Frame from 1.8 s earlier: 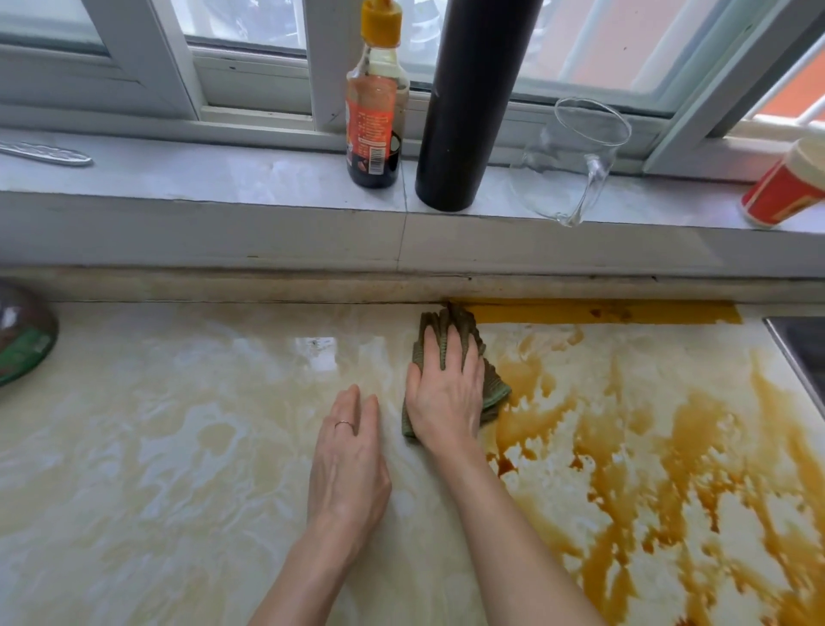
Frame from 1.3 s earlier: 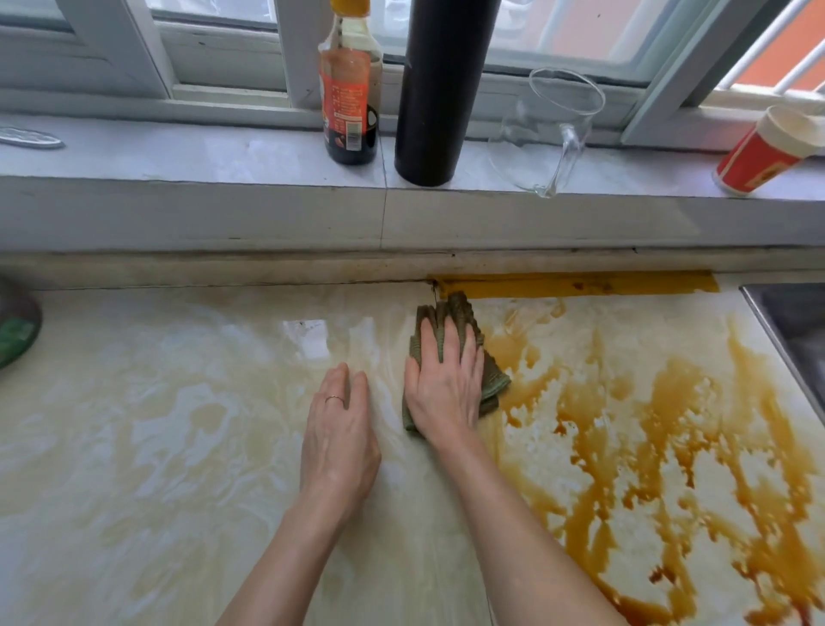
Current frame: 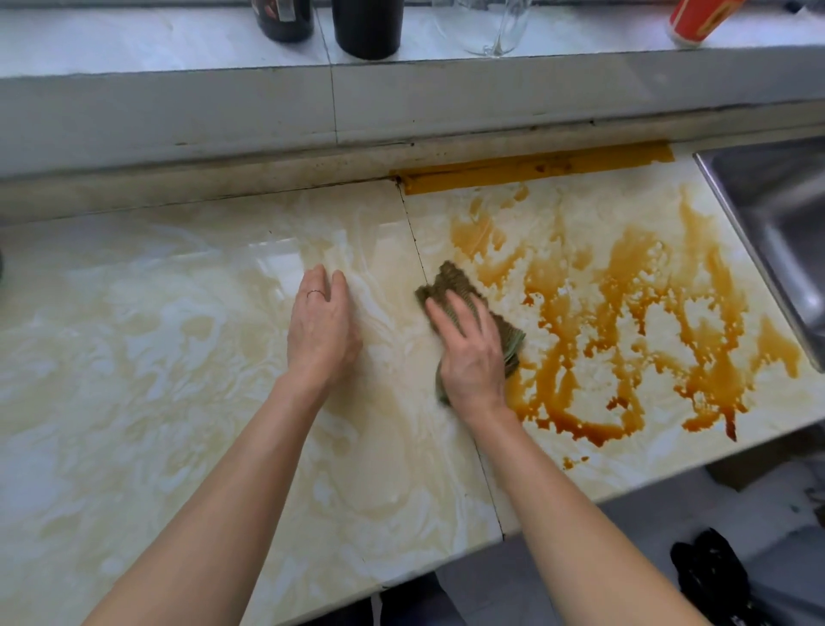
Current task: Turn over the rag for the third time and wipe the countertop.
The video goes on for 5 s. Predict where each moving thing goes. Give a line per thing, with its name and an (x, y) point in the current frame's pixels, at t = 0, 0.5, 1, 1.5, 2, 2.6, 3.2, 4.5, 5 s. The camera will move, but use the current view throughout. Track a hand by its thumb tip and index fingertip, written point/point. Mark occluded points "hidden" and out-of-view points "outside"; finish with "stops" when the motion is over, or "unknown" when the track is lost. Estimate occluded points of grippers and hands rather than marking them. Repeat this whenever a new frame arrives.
olive green rag: (467, 325) (479, 344) (482, 378) (474, 410) (507, 449) (559, 385) (522, 406) (494, 378) (520, 337)
left hand: (342, 306)/(327, 271) (368, 352)/(368, 306) (396, 394)/(398, 346) (431, 427)/(420, 386) (423, 442)/(416, 391) (419, 441)/(416, 392) (425, 438)/(415, 391) (436, 443)/(417, 391) (432, 441)/(417, 391)
right hand: (464, 341)/(442, 299) (465, 359)/(454, 322) (480, 399)/(456, 354) (468, 448)/(446, 418) (500, 487)/(469, 463) (546, 408)/(530, 380) (518, 444)/(489, 431) (497, 406)/(487, 359) (518, 370)/(519, 315)

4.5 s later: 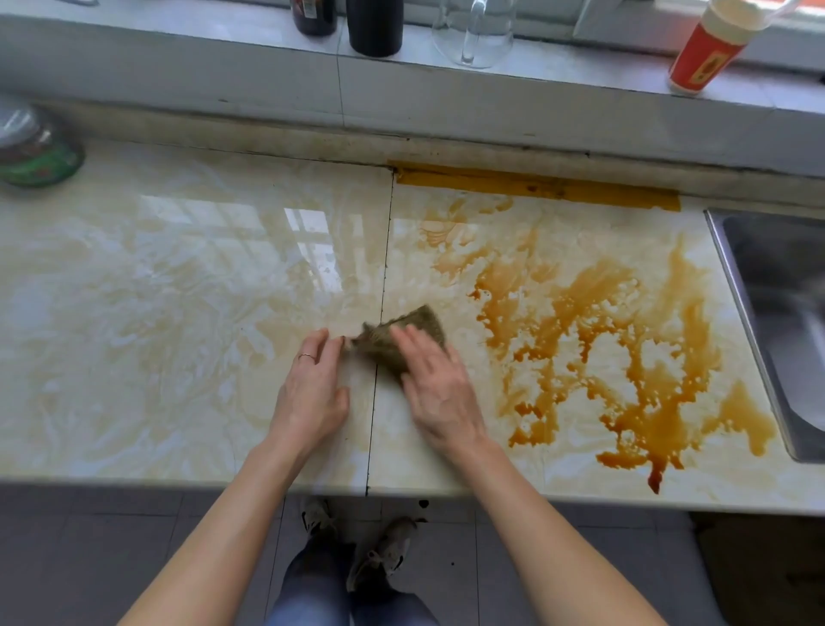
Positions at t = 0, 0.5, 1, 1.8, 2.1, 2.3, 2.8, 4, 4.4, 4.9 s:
olive green rag: (406, 342) (448, 318) (438, 288) (433, 235) (417, 233) (442, 224) (419, 222) (492, 190) (499, 191) (476, 200)
left hand: (338, 387)/(339, 337) (334, 382)/(338, 336) (317, 350)/(328, 322) (367, 292)/(365, 251) (377, 280)/(375, 245) (388, 278)/(380, 237) (389, 279)/(385, 244) (400, 275)/(386, 223) stops
right hand: (404, 372)/(401, 321) (441, 351)/(450, 296) (419, 316)/(422, 276) (416, 260)/(423, 225) (404, 261)/(405, 228) (423, 244)/(433, 213) (397, 241)/(405, 213) (460, 201)/(479, 178) (474, 201)/(491, 177) (453, 213)/(470, 190)

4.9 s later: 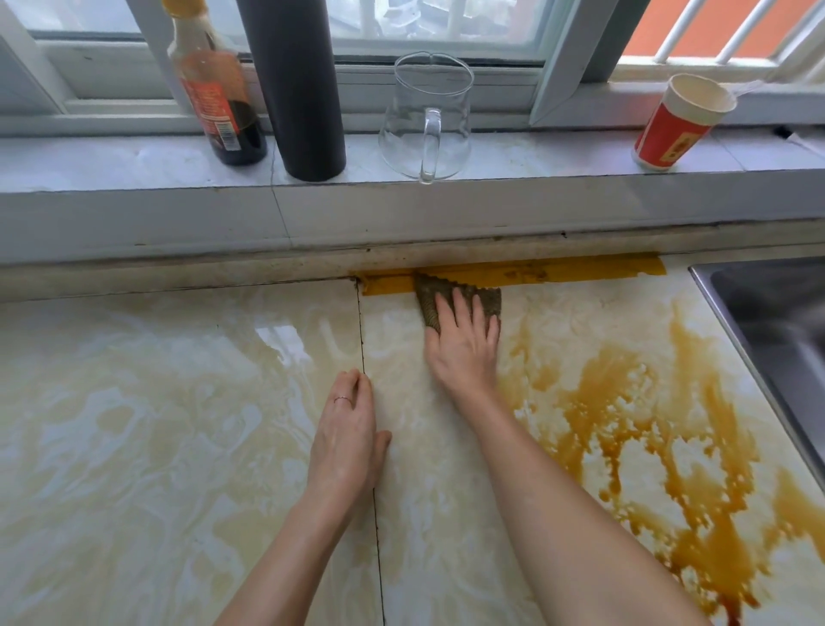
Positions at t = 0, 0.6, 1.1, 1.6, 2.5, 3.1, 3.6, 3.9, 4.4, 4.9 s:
olive green rag: (456, 303) (419, 363) (430, 365) (456, 429) (464, 550) (544, 537) (522, 575) (564, 537) (576, 533) (542, 529)
left hand: (388, 422)/(360, 364) (336, 461)/(331, 401) (357, 490)/(354, 432) (369, 546)/(366, 475) (396, 612)/(387, 531) (394, 619)/(389, 535) (400, 620)/(391, 533) (405, 616)/(391, 536) stops
right hand: (433, 323)/(446, 290) (396, 397)/(397, 351) (406, 396)/(412, 355) (426, 474)/(434, 423) (473, 623)/(442, 557) (543, 597)/(521, 530) outside/(505, 581) (561, 594)/(543, 539) (567, 585)/(548, 525) (531, 578)/(515, 519)

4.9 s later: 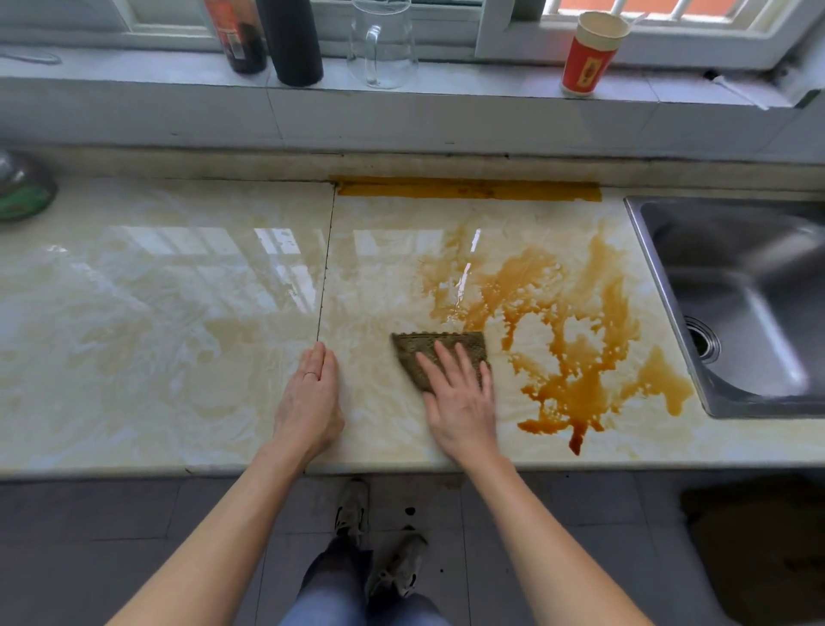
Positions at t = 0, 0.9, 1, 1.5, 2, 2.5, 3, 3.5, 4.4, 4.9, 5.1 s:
olive green rag: (440, 356) (489, 309) (479, 316) (459, 308) (416, 290) (435, 270) (433, 254) (462, 221) (465, 229) (493, 253) (461, 267)
left hand: (324, 388)/(324, 337) (330, 370)/(329, 354) (335, 368)/(334, 349) (358, 333)/(362, 314) (364, 311)/(371, 289) (353, 302)/(357, 281) (372, 291)/(370, 287) (412, 265)/(399, 228) (418, 269)/(400, 225) stops
right hand: (426, 388)/(420, 348) (462, 329)/(478, 300) (441, 335)/(459, 310) (424, 331)/(435, 299) (395, 314)/(400, 293) (409, 292)/(416, 268) (411, 274)/(413, 249) (447, 239)/(450, 213) (450, 249)/(454, 225) (475, 271)/(482, 247) (438, 287)/(446, 260)

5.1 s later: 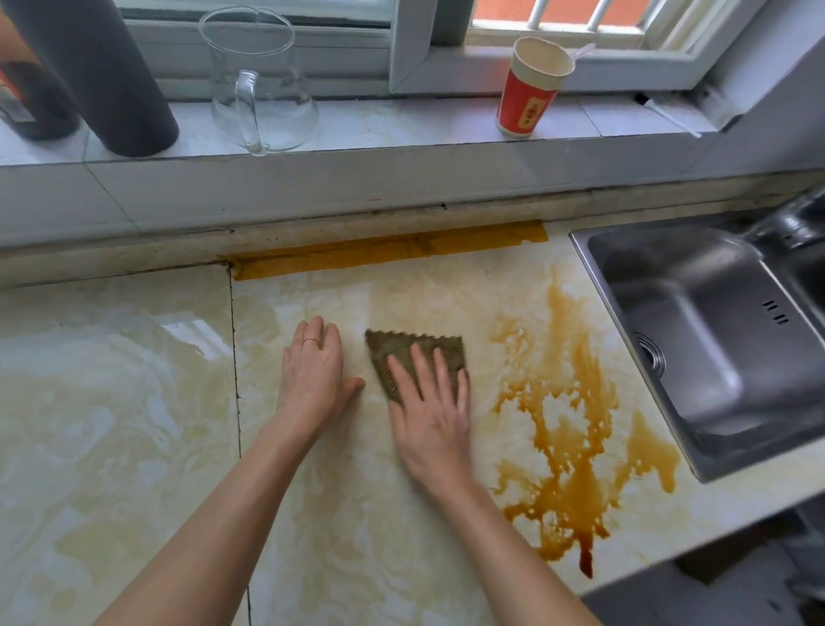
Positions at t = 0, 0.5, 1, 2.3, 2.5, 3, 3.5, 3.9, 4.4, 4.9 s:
olive green rag: (416, 363) (434, 396) (437, 422) (492, 430) (458, 497) (504, 484) (533, 488) (563, 457) (581, 469) (554, 481)
left hand: (363, 374)/(329, 318) (361, 376)/(326, 319) (369, 402)/(364, 357) (396, 477)/(376, 436) (389, 498)/(376, 443) (393, 493)/(370, 441) (388, 500)/(368, 441) (384, 492)/(365, 440) stops
right hand: (393, 397)/(395, 353) (414, 434)/(414, 386) (418, 465)/(414, 415) (474, 461)/(471, 412) (446, 544)/(433, 486) (494, 529)/(479, 476) (537, 541)/(506, 486) (564, 505)/(537, 451) (578, 517)/(554, 465) (555, 532)/(526, 476)

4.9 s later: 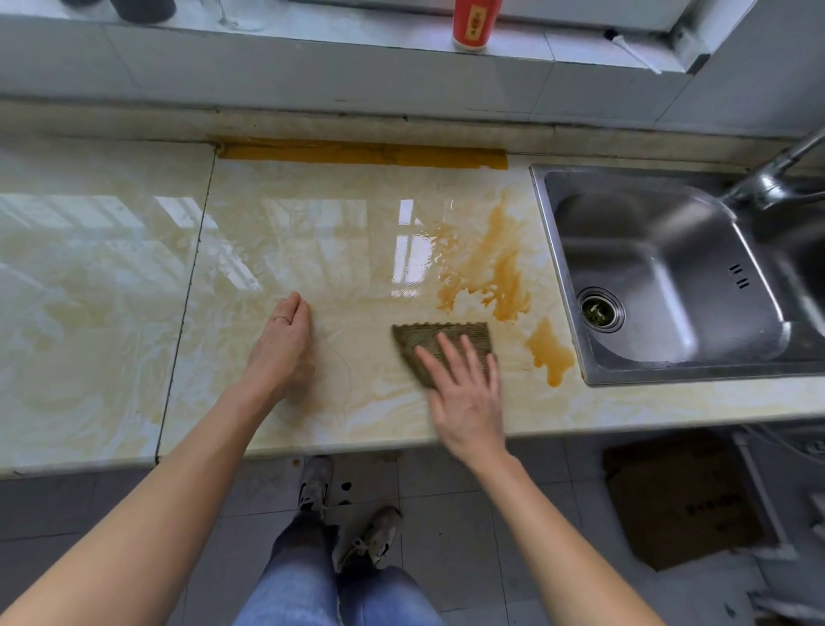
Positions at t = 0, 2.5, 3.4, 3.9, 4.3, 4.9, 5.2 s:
olive green rag: (443, 351) (440, 245) (460, 172) (488, 173) (504, 174) (503, 201) (512, 234)
left hand: (300, 329)/(294, 290) (358, 259)/(356, 221) (371, 228)/(371, 210) (403, 223)/(403, 195) (407, 245)/(405, 203) stops
right hand: (433, 388)/(422, 346) (408, 261)/(416, 243) (438, 187)/(439, 164) (465, 189)/(466, 167) (487, 189)/(487, 168) (476, 219)/(483, 190) (481, 252)/(494, 220)

